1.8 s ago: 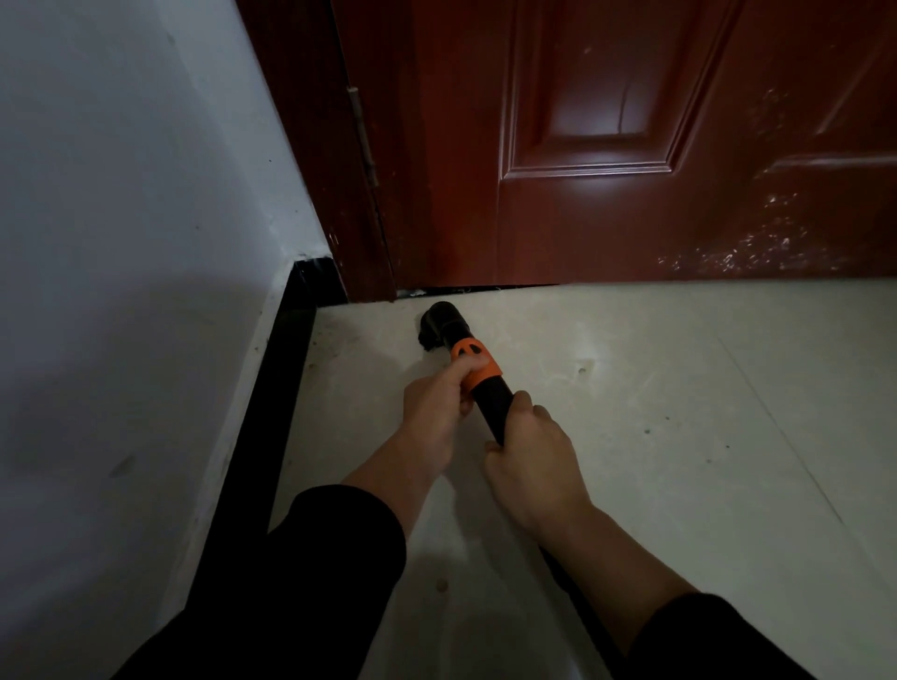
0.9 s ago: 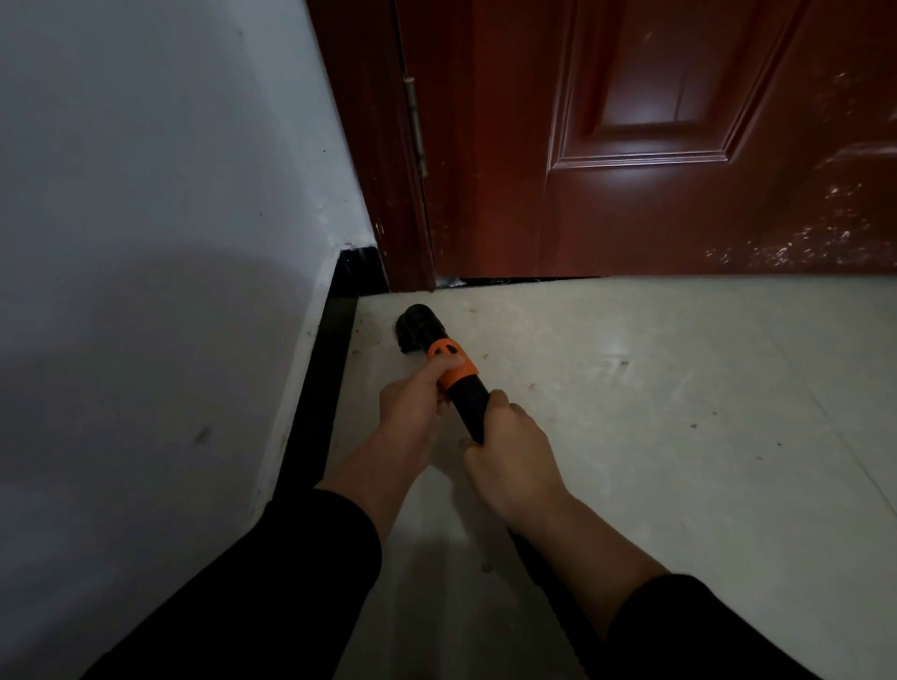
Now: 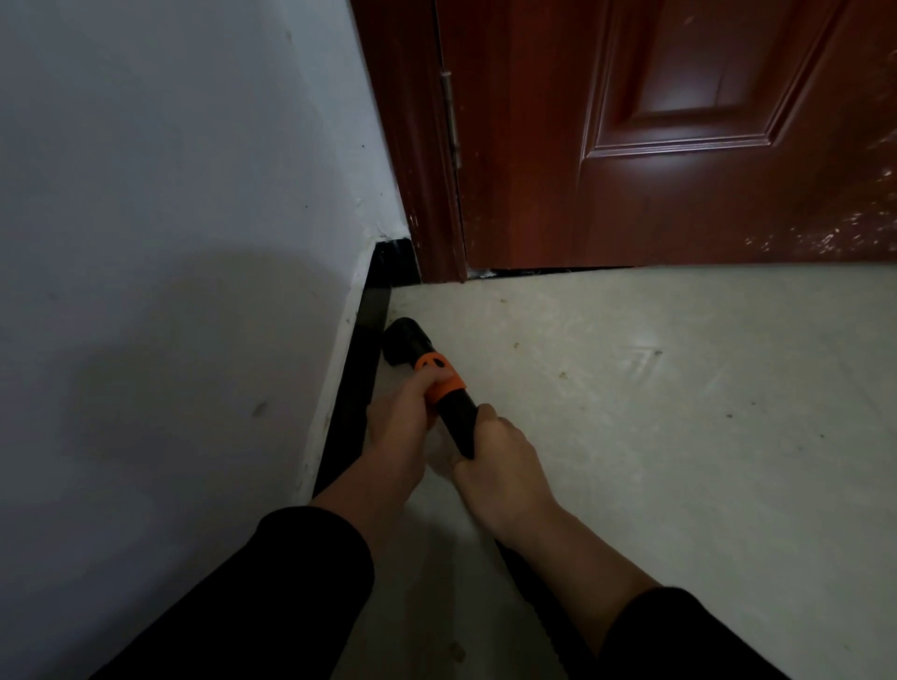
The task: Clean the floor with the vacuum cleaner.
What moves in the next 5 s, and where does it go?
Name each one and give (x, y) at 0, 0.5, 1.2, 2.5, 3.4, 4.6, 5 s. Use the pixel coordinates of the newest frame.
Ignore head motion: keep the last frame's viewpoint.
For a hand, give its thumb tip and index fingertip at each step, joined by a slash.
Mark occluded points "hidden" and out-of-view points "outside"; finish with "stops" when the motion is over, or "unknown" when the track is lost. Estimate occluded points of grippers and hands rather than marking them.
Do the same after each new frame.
black vacuum hose with brush nozzle: (446, 386) (441, 381) (450, 362) (449, 394) (572, 408) (816, 484) outside
left hand: (448, 376)/(435, 385) (442, 370)/(428, 378) (452, 350)/(444, 356) (452, 385)/(449, 388) (574, 397)/(562, 403) (813, 464)/(793, 479) outside/(883, 496)
right hand: (459, 449)/(464, 418) (453, 439)/(461, 411) (456, 418)/(467, 394) (463, 457)/(469, 420) (594, 475)/(599, 438) (893, 598)/(890, 540) outside

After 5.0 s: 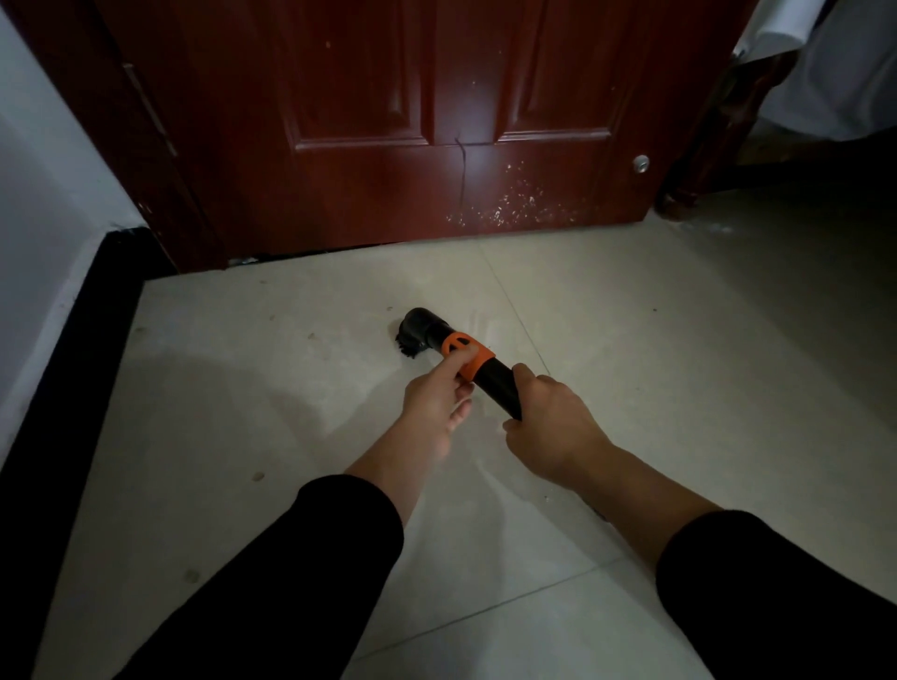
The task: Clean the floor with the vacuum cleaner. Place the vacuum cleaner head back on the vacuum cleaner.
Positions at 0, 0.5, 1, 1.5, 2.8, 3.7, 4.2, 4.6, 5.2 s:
black vacuum hose with brush nozzle: (474, 359) (546, 366) (568, 386) (628, 455) outside hidden hidden hidden hidden
left hand: (475, 347)/(469, 362) (548, 352)/(538, 367) (571, 373)/(561, 395) (634, 437)/(626, 474) outside unknown
right hand: (506, 416)/(510, 384) (582, 421)/(582, 392) (617, 440)/(609, 418) (708, 523)/(696, 493) outside unknown

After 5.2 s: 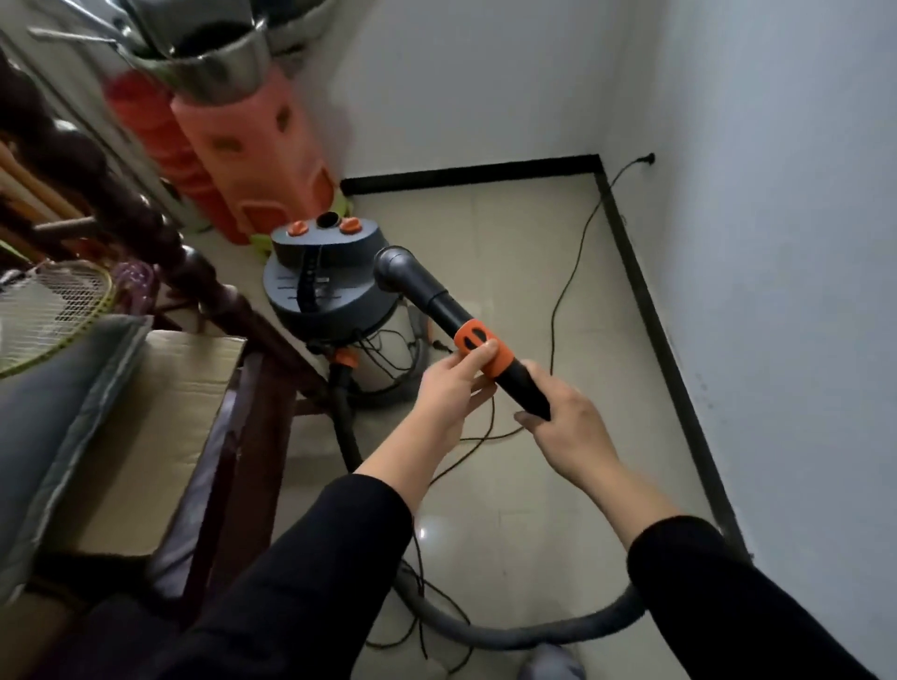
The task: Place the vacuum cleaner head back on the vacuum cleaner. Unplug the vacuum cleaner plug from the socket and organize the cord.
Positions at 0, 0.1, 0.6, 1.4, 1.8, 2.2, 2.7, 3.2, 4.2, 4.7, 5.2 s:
black vacuum hose with brush nozzle: (489, 355) (492, 310) (417, 122) (356, 215) (366, 254) (363, 259) (314, 236) (274, 192) (329, 258) (351, 303) hidden
left hand: (496, 348)/(495, 353) (498, 305)/(496, 315) (417, 115)/(409, 129) (358, 215)/(361, 219) (365, 251)/(366, 251) (361, 254)/(361, 252) (296, 223)/(304, 229) (410, 255)/(398, 253) (359, 241)/(350, 260) (356, 270)/(331, 298) (510, 211)/(485, 207)
right hand: (518, 413)/(512, 364) (519, 371)/(511, 322) (479, 172)/(450, 121) (403, 206)/(382, 210) (344, 215)/(358, 228) (348, 225)/(359, 227) (419, 253)/(420, 248) (277, 197)/(274, 189) (309, 243)/(300, 237) (384, 254)/(375, 250) (529, 215)/(522, 213)

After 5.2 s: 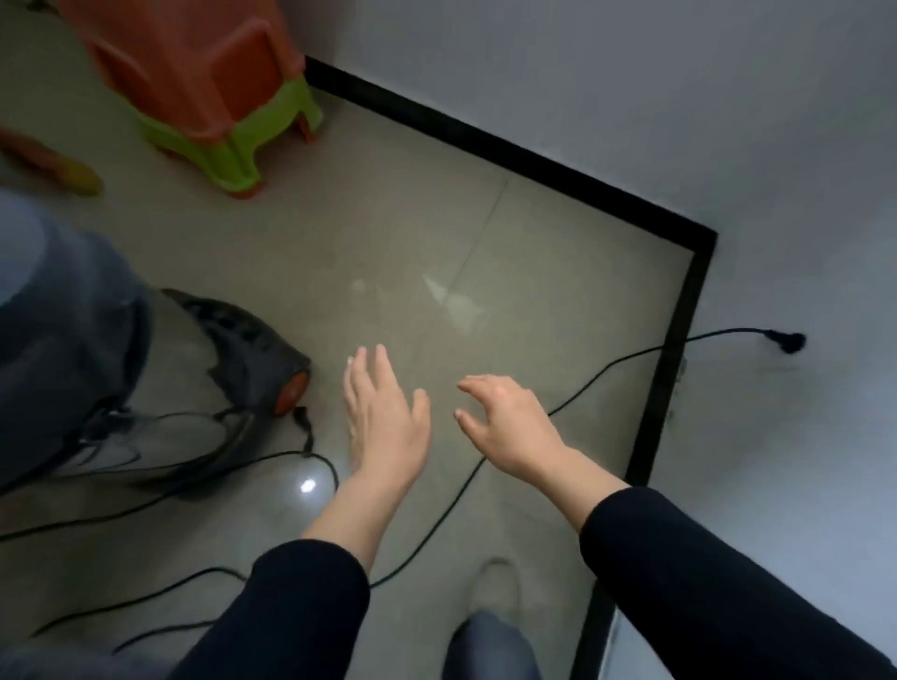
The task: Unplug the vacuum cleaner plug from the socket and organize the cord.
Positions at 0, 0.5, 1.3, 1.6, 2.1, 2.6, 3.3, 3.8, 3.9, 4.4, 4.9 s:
black power cord with plug: (469, 480) (469, 480) (724, 338) (707, 317) (558, 317) (422, 523) outside outside outside outside outside
left hand: (413, 382)/(370, 339) (636, 383)/(617, 361) (689, 335)/(683, 345) (672, 319)/(672, 323) (497, 398)/(495, 411) (363, 592)/(370, 608) outside outside outside outside outside
right hand: (453, 408)/(457, 379) (732, 362)/(733, 351) (780, 335)/(774, 338) (764, 321)/(754, 314) (625, 326)/(631, 332) (499, 542)/(510, 557) outside outside outside (223, 670)/(238, 668) outside

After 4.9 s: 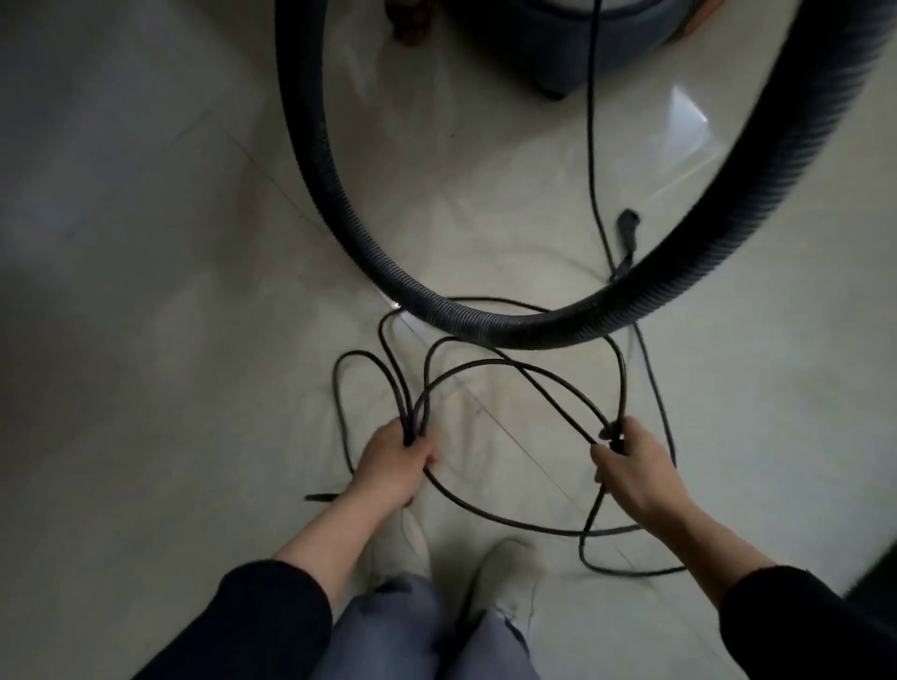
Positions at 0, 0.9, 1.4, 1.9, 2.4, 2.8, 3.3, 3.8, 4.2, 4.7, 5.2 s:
black vacuum hose with brush nozzle: (673, 266) (673, 266) (673, 266) (673, 266) (673, 266) (673, 266) (673, 266) (673, 266) outside outside outside

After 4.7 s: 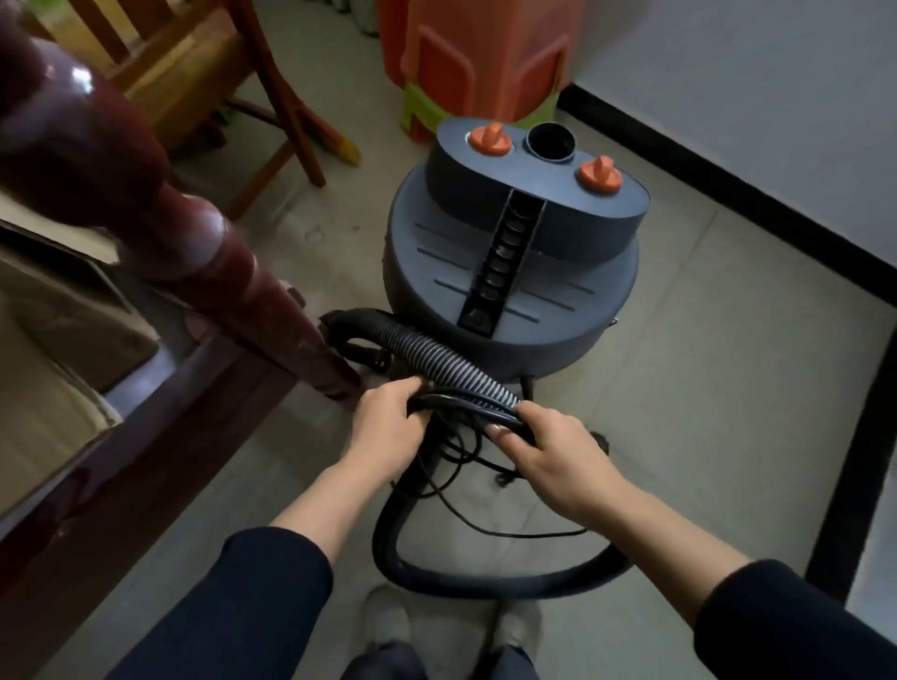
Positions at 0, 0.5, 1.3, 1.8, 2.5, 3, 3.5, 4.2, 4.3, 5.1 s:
black vacuum hose with brush nozzle: (455, 374) (465, 376) (456, 488) (430, 544) (442, 517) (455, 492) (427, 456) (455, 534) (455, 533) (454, 367)
black power cord with plug: (462, 407) (486, 398) (503, 444) (451, 383) (452, 376) (475, 391) (502, 405) (513, 443) (507, 442) (485, 451)
left hand: (424, 402)/(436, 397) (419, 395)/(439, 355) (372, 459)/(401, 418) (353, 473)/(379, 452) (351, 451)/(384, 396) (386, 438)/(420, 415) (410, 440)/(435, 415) (404, 472)/(460, 400) (408, 477)/(463, 404) (405, 367)/(414, 325)
right hand: (485, 421)/(496, 432) (516, 401)/(540, 407) (550, 460)/(571, 458) (479, 389)/(506, 403) (477, 381)/(465, 400) (486, 421)/(501, 403) (406, 538)/(465, 461) (554, 440)/(541, 427) (514, 484)/(512, 471) (513, 412)/(519, 373)

